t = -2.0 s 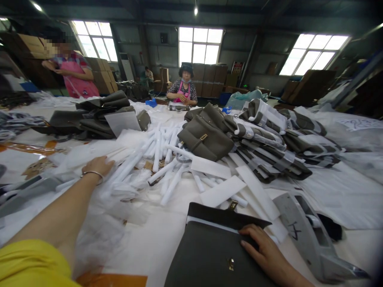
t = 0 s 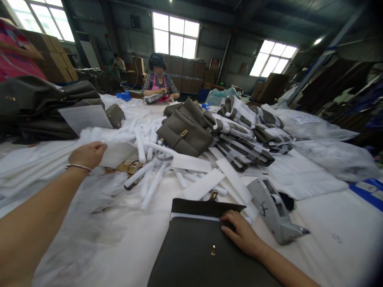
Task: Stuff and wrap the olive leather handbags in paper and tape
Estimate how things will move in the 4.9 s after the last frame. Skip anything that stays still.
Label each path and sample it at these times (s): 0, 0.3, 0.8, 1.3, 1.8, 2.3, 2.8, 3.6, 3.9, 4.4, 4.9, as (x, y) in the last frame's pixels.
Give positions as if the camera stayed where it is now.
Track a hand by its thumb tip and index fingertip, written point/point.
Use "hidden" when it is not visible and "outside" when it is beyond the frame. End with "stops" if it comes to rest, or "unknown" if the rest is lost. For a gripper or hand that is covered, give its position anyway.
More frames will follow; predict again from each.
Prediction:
large white paper sheet: (114, 150) (139, 133) outside (223, 256) (219, 242) (216, 241) (228, 243) (221, 243) (220, 237) stops
left hand: (108, 146)/(105, 147) (119, 125)/(118, 124) (215, 209)/(217, 196) (190, 216)/(183, 215) (185, 215)/(185, 218) (182, 215)/(184, 215) (228, 241)/(218, 226) (212, 237)/(210, 220) (206, 239)/(202, 216) (205, 238)/(200, 219) (206, 240)/(199, 222)
right hand: (224, 228)/(222, 223) (225, 228)/(223, 222) (264, 241)/(248, 215) (263, 242)/(260, 243) (258, 248)/(262, 249) (257, 246)/(256, 240) (256, 246)/(252, 238) (238, 245)/(234, 220) (238, 246)/(235, 224) (237, 247)/(230, 221) (235, 249)/(233, 224)

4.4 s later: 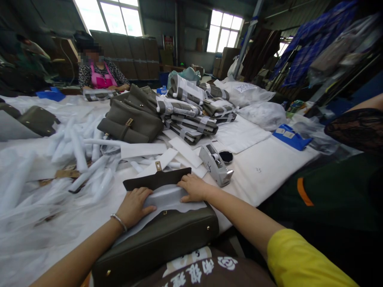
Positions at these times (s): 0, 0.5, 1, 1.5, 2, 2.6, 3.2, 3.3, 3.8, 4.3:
left hand: (155, 206)/(153, 194) (156, 207)/(152, 197) (146, 211)/(149, 192) (159, 210)/(165, 208) (159, 222)/(165, 214) (159, 222)/(164, 213) (159, 224)/(166, 214) (160, 224)/(168, 216) (159, 223)/(167, 219) (157, 202)/(161, 190)
right hand: (182, 202)/(178, 186) (181, 204)/(181, 188) (182, 201)/(187, 184) (174, 208)/(170, 203) (175, 216)/(168, 212) (175, 217)/(168, 212) (176, 216)/(169, 216) (176, 216)/(169, 216) (176, 206)/(169, 199) (180, 198)/(176, 184)

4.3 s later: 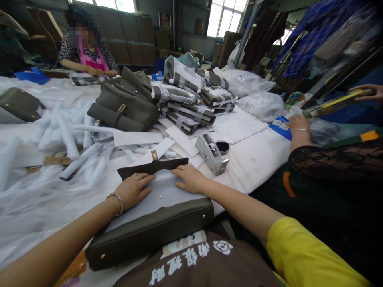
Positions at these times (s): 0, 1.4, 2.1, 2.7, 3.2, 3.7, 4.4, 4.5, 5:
olive leather handbag with gold clasp: (156, 210) (156, 210) (156, 210) (156, 210) (156, 210) (156, 210) (155, 215) stops
large white paper sheet: (160, 194) (159, 195) (159, 195) (157, 197) (158, 197) (158, 197) (157, 206) stops
left hand: (152, 188)/(156, 178) (151, 187)/(155, 178) (152, 185)/(155, 178) (152, 187)/(155, 179) (153, 192)/(155, 179) (156, 199)/(156, 179) (158, 180)/(160, 177) (159, 190)/(161, 186) (158, 201)/(165, 196)
right hand: (175, 185)/(171, 172) (183, 169)/(184, 168) (189, 169)/(189, 168) (174, 187)/(167, 180) (170, 199)/(162, 200) (171, 201)/(162, 200) (171, 199)/(163, 195) (173, 199)/(165, 195) (174, 200)/(161, 204)

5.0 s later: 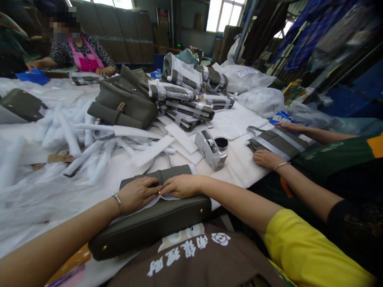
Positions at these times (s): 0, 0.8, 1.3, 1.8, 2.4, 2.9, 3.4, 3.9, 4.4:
left hand: (156, 195)/(163, 191) (160, 194)/(162, 197) (162, 194)/(162, 196) (162, 194)/(161, 196) (161, 194)/(164, 195) (160, 194)/(161, 197) (158, 192)/(160, 196) stops
right hand: (172, 194)/(160, 198) (170, 196)/(164, 201) (175, 189)/(165, 198) (167, 194)/(164, 185) (162, 200)/(161, 186) (164, 201)/(162, 187) (160, 199)/(164, 190) (158, 198)/(163, 193) (162, 200)/(162, 195)

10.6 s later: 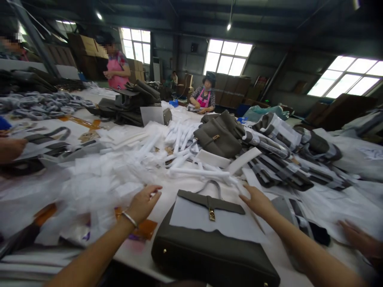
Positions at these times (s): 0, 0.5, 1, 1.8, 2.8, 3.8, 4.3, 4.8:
long thin translucent paper strip: hidden (147, 168) (262, 283) outside (276, 252) (256, 219) hidden hidden
left hand: (160, 192)/(162, 188) (146, 172)/(141, 172) outside (265, 260)/(252, 248) (237, 193)/(238, 192) (241, 209)/(228, 199) (239, 219)/(233, 204) (237, 210)/(232, 201)
right hand: (241, 195)/(243, 186) (281, 244)/(274, 233) outside/(237, 252) outside outside (251, 252)/(249, 224) (261, 244)/(254, 223) (236, 246)/(232, 228)

